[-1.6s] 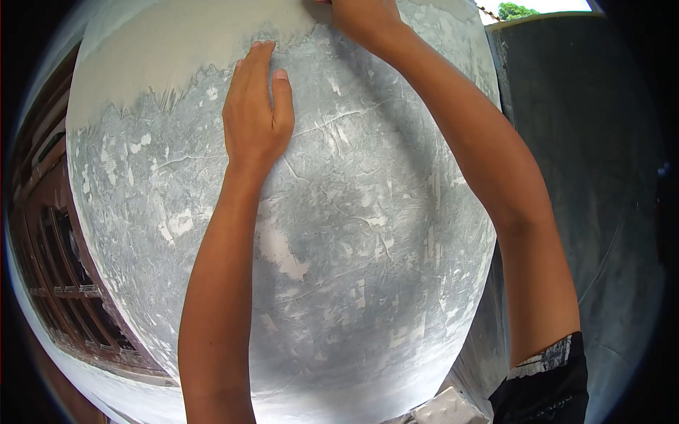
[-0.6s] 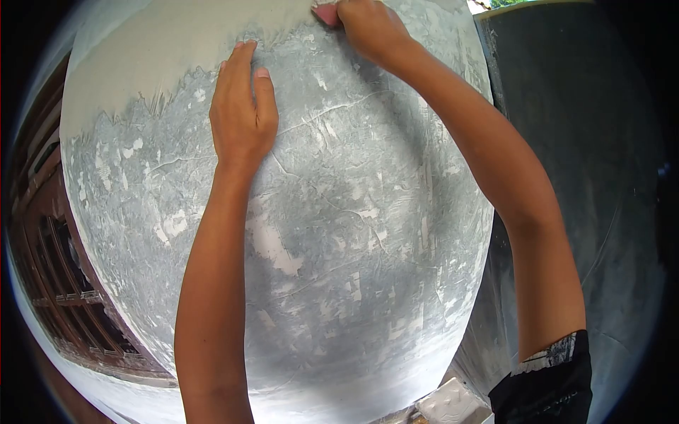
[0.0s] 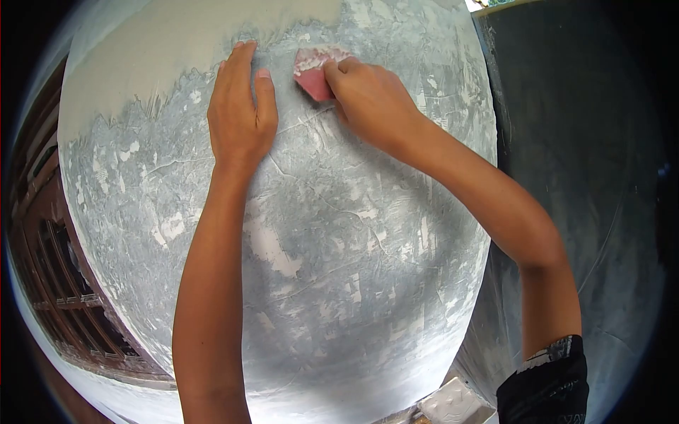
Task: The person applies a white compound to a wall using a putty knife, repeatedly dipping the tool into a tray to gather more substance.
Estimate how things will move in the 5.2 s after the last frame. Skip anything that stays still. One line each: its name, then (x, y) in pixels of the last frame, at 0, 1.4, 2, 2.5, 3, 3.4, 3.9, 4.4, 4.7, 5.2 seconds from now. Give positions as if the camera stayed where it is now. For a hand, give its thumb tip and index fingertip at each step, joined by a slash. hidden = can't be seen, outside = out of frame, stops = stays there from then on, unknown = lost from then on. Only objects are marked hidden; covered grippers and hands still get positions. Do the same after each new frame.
red plastic putty knife: (316, 72) (330, 69) (324, 18) (334, 8) (330, 4) (315, 50) (328, 29) (332, 19) (334, 49) (325, 56)
right hand: (340, 79)/(336, 75) (358, 77)/(350, 71) (344, 35)/(339, 32) (347, 20)/(347, 22) (346, 16)/(334, 13) (347, 64)/(336, 58) (354, 44)/(345, 43) (354, 40)/(346, 36) (358, 67)/(354, 61) (347, 63)/(345, 58)

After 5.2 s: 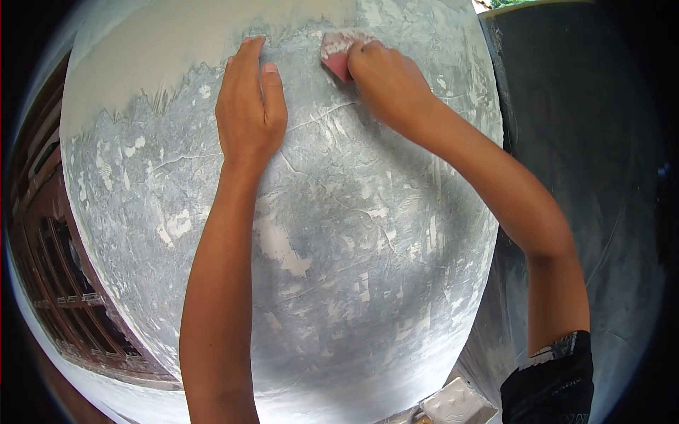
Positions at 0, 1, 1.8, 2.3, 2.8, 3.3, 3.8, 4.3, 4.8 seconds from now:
red plastic putty knife: (337, 54) (325, 75) outside (340, 2) (423, 213) (468, 317) (462, 381) (450, 408) (437, 404)
left hand: (270, 66)/(262, 40) (271, 65)/(263, 40) (273, 66)/(265, 41) (273, 65)/(263, 41) (292, 101)/(280, 68) (425, 334)/(406, 296) (439, 382)/(428, 372) (432, 410)/(426, 404) (429, 419)/(423, 415)
right hand: (360, 62)/(358, 56) (346, 71)/(337, 72) (344, 0)/(350, 5) (349, 8)/(351, 11) (432, 229)/(436, 240) (474, 317)/(466, 323) (467, 379)/(464, 383) (450, 409)/(452, 409) (439, 404)/(440, 404)

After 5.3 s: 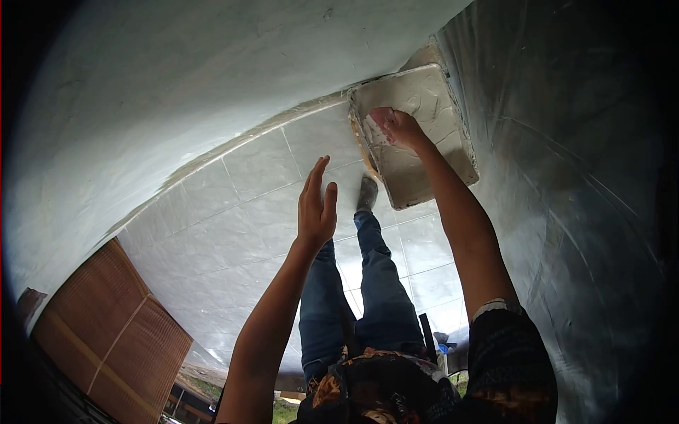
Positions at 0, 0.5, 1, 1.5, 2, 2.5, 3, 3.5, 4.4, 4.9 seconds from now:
red plastic putty knife: (381, 120) (378, 111) (392, 144) (417, 224) hidden hidden hidden hidden hidden hidden
left hand: (333, 182)/(326, 158) (326, 190)/(319, 164) (320, 196)/(311, 165) outside/(68, 277) unknown
right hand: (386, 123)/(385, 119) (381, 116)/(384, 107) (396, 147)/(390, 141) (463, 245)/(428, 202) unknown

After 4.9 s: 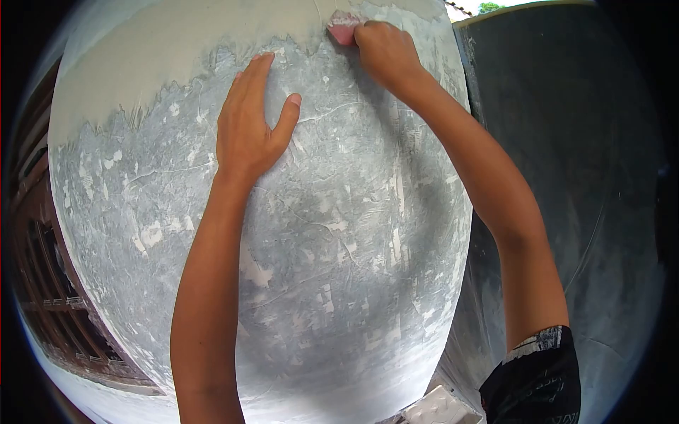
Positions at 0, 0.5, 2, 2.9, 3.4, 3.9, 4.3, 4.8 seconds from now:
red plastic putty knife: (344, 29) (338, 55) (331, 47) (316, 29) (307, 11) (352, 11) stops
left hand: (291, 96)/(273, 54) (289, 94)/(271, 55) (279, 88)/(262, 50) (273, 91)/(251, 55) (265, 102)/(243, 64) (266, 103)/(245, 64) stops
right hand: (363, 45)/(358, 44) (359, 65)/(351, 65) (353, 58)/(347, 53) (338, 50)/(333, 47) (309, 14)/(313, 16) (350, 16)/(354, 19) stops

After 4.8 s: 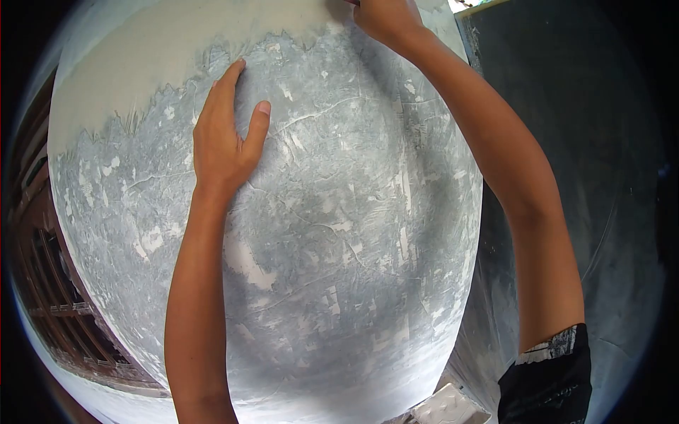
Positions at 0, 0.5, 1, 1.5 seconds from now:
red plastic putty knife: (351, 2) (337, 11) (331, 17) (314, 44)
right hand: (347, 4)/(357, 11) (350, 21)/(356, 25) (349, 32)/(351, 29) (336, 60)/(338, 54)

